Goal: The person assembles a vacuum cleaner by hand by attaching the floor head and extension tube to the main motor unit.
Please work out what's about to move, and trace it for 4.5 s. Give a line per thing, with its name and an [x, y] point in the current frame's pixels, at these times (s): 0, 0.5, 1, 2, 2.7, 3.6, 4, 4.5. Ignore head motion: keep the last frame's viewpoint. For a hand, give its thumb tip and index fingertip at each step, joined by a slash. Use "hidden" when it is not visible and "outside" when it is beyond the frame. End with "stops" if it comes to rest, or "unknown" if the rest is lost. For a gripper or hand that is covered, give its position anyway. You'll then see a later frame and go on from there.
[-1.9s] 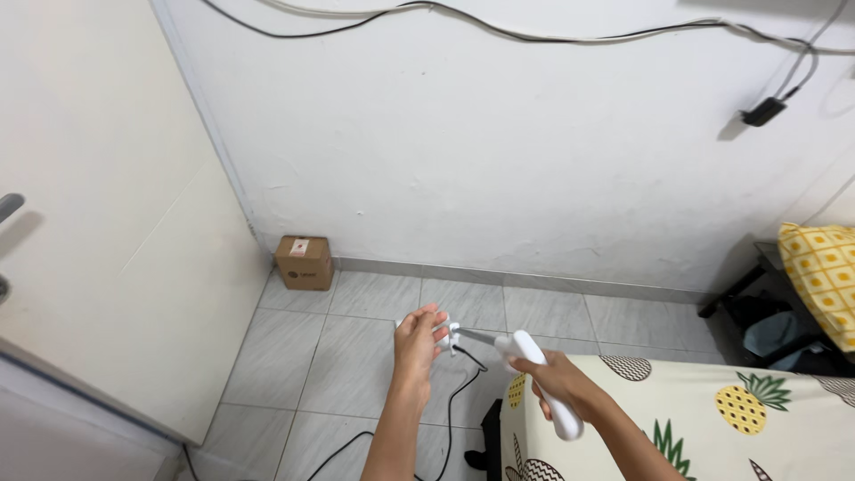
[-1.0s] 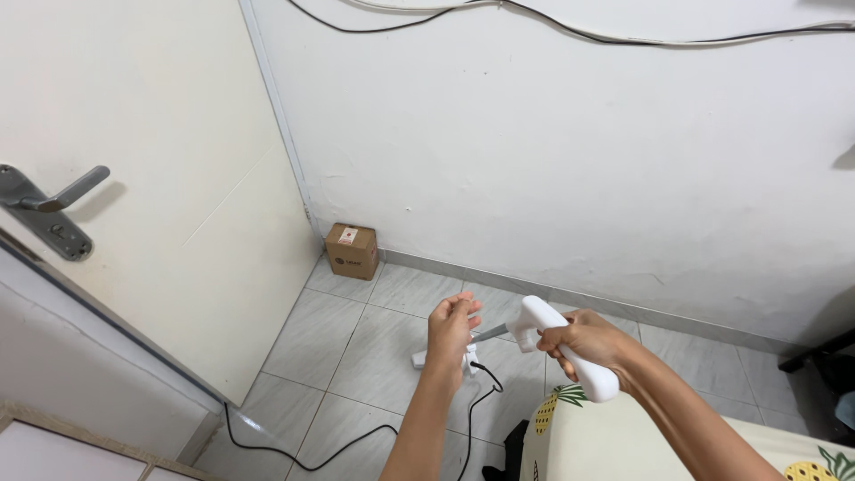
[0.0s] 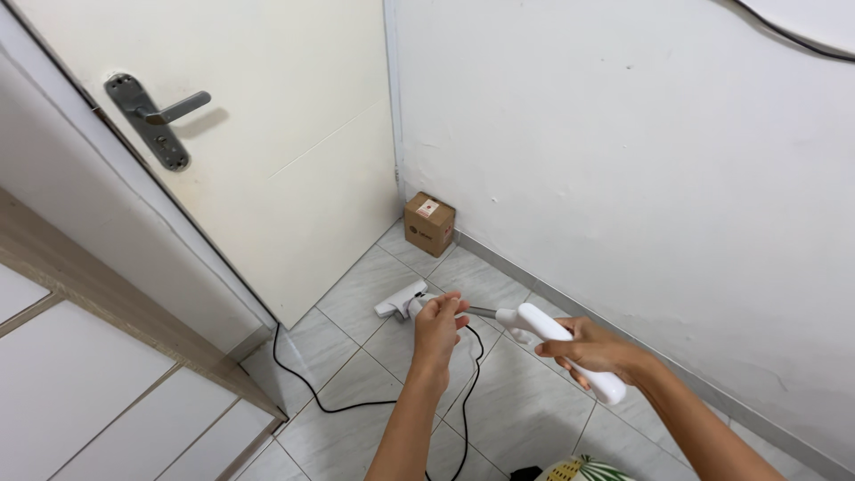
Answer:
white corded stick vacuum cleaner: [489, 314] [466, 268] [468, 240] [459, 197] [488, 182] [508, 192] [524, 211] [544, 227]
left hand: [452, 301]/[460, 296] [431, 261]/[438, 257] [430, 204]/[435, 201] [417, 189]/[417, 187] [446, 168]/[443, 167] [447, 189]/[444, 186] [493, 205]/[484, 202] [562, 277]/[545, 273]
right hand: [541, 359]/[540, 337] [502, 295]/[506, 290] [506, 259]/[513, 256] [476, 196]/[483, 207] [506, 155]/[503, 145] [523, 165]/[503, 173] [550, 198]/[531, 205] [574, 232]/[554, 231]

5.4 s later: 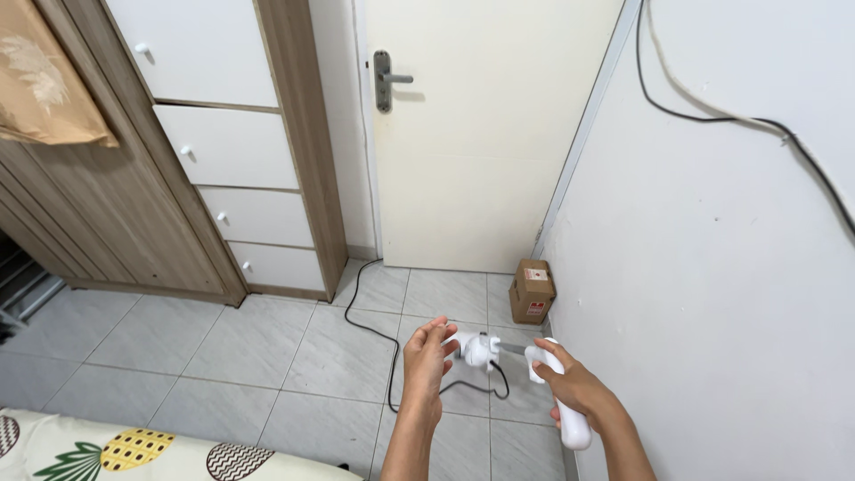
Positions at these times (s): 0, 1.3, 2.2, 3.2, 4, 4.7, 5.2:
white corded stick vacuum cleaner: [517, 350] [505, 316] [518, 297] [530, 330] [515, 378] [523, 337] [532, 305]
left hand: [440, 327]/[447, 321] [437, 304]/[445, 299] [430, 271]/[434, 268] [433, 311]/[441, 308] [411, 339]/[422, 330] [424, 323]/[432, 318] [447, 297]/[451, 295]
right hand: [534, 364]/[538, 344] [529, 311]/[539, 296] [536, 313]/[546, 298] [559, 334]/[574, 321] [549, 342]/[544, 338] [547, 340]/[539, 333] [550, 314]/[542, 306]

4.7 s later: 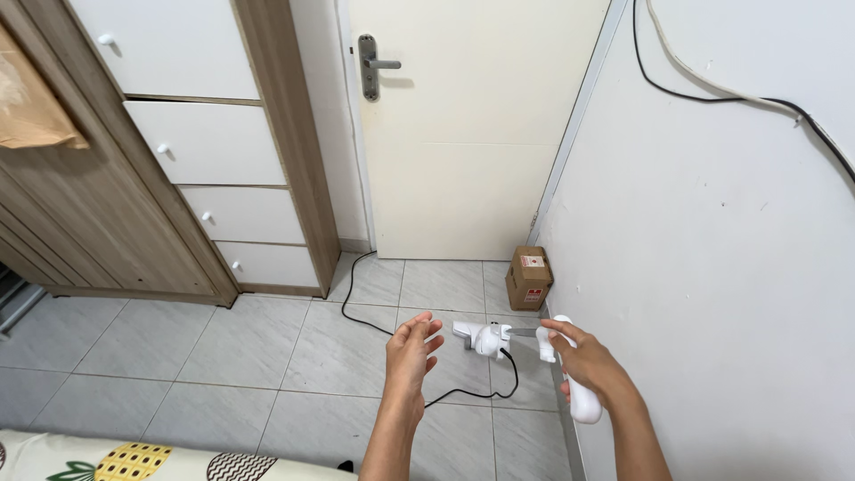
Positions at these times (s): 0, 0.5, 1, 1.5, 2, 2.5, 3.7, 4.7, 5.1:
white corded stick vacuum cleaner: [528, 333] [535, 298] [530, 276] [535, 292] [541, 324] [564, 387] [562, 454] outside outside
left hand: [425, 325]/[432, 318] [447, 294]/[451, 291] [464, 284]/[468, 283] [461, 295]/[466, 291] [451, 310]/[458, 305] [468, 350]/[478, 340] [495, 450]/[504, 431] outside outside
right hand: [553, 335]/[545, 327] [554, 306]/[545, 298] [548, 291]/[541, 283] [554, 314]/[549, 304] [573, 339]/[565, 327] [619, 390]/[603, 378] [611, 459]/[600, 427] outside outside

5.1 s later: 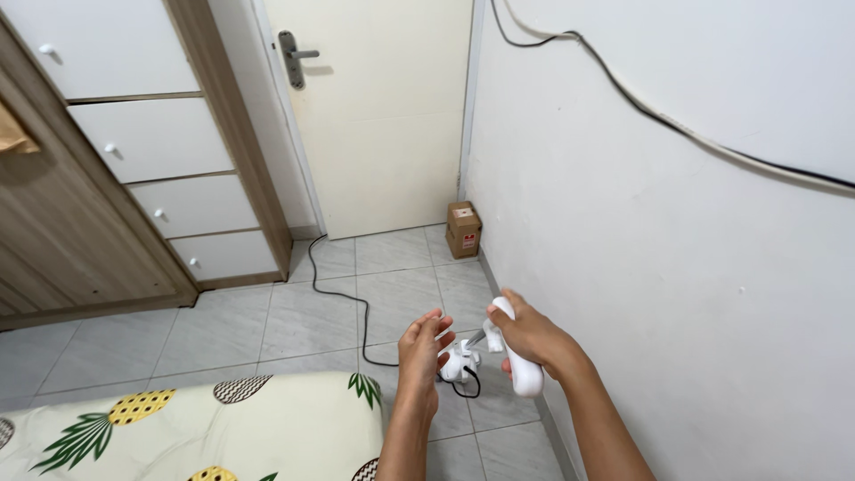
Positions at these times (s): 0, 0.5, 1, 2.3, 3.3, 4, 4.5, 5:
white corded stick vacuum cleaner: [480, 337] [480, 323] [489, 302] [511, 276] [555, 339] [528, 325] [513, 300] [501, 268]
left hand: [433, 320]/[441, 312] [434, 320]/[440, 313] [433, 299]/[438, 295] [456, 244]/[462, 242] [475, 314]/[480, 308] [475, 315]/[480, 309] [453, 287]/[459, 283] [441, 230]/[446, 233]
right hand: [491, 310]/[508, 290] [507, 316]/[510, 322] [516, 314]/[526, 338] [548, 275]/[561, 302] [607, 324]/[627, 341] [557, 333]/[575, 345] [537, 322]/[555, 334] [525, 284]/[542, 295]

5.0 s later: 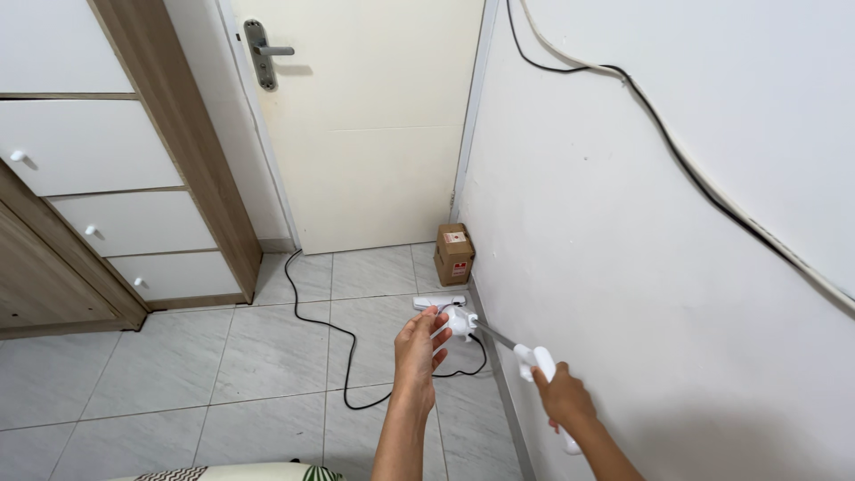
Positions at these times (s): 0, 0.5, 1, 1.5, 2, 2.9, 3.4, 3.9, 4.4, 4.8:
white corded stick vacuum cleaner: [505, 342] [506, 330] [536, 373] [550, 439] outside [541, 404] [516, 346] [492, 325] [492, 339] [504, 375]
left hand: [433, 316]/[439, 314] [442, 309]/[452, 310] [463, 352]/[473, 344] [476, 417]/[487, 403] [484, 437]/[496, 419] [448, 395]/[458, 383] [420, 336]/[428, 334] [442, 310]/[451, 312] [461, 318]/[471, 312] [482, 347]/[490, 339]
right hand: [534, 369]/[554, 381] [536, 357]/[557, 370] [579, 403]/[604, 413] [604, 474]/outside outside [583, 430]/[606, 430] [552, 365]/[570, 375] [514, 348]/[530, 351] [500, 359]/[523, 363] [516, 397]/[538, 402]

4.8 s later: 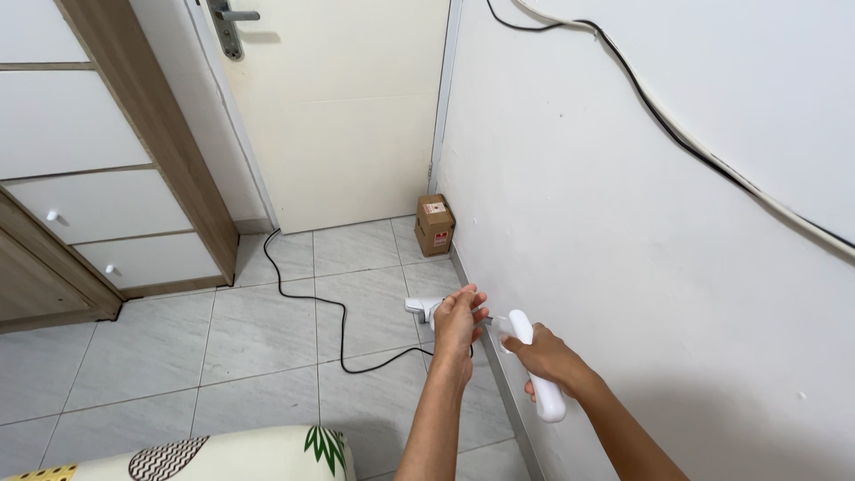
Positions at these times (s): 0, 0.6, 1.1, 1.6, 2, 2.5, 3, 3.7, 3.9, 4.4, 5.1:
white corded stick vacuum cleaner: [492, 322] [516, 391] [543, 444] [530, 418] [505, 372] [480, 316] [462, 275] [436, 244] [430, 239] [430, 254] [458, 283]
left hand: [469, 296]/[476, 290] [482, 346]/[488, 334] [476, 382]/[486, 370] [444, 395]/[453, 382] [431, 366]/[438, 357] [394, 294]/[402, 286] [380, 258]/[388, 256] [370, 230]/[377, 229] [364, 232]/[371, 229] [364, 248]/[372, 247] [393, 267]/[402, 262]
right hand: [504, 339]/[524, 345] [542, 426]/[559, 410] outside/[616, 456] [588, 472]/[597, 446] [548, 410]/[556, 393] [520, 349]/[524, 340] [500, 308]/[506, 300] [462, 263]/[473, 261] [453, 261]/[465, 264] [450, 279]/[463, 279] [483, 283]/[506, 286]

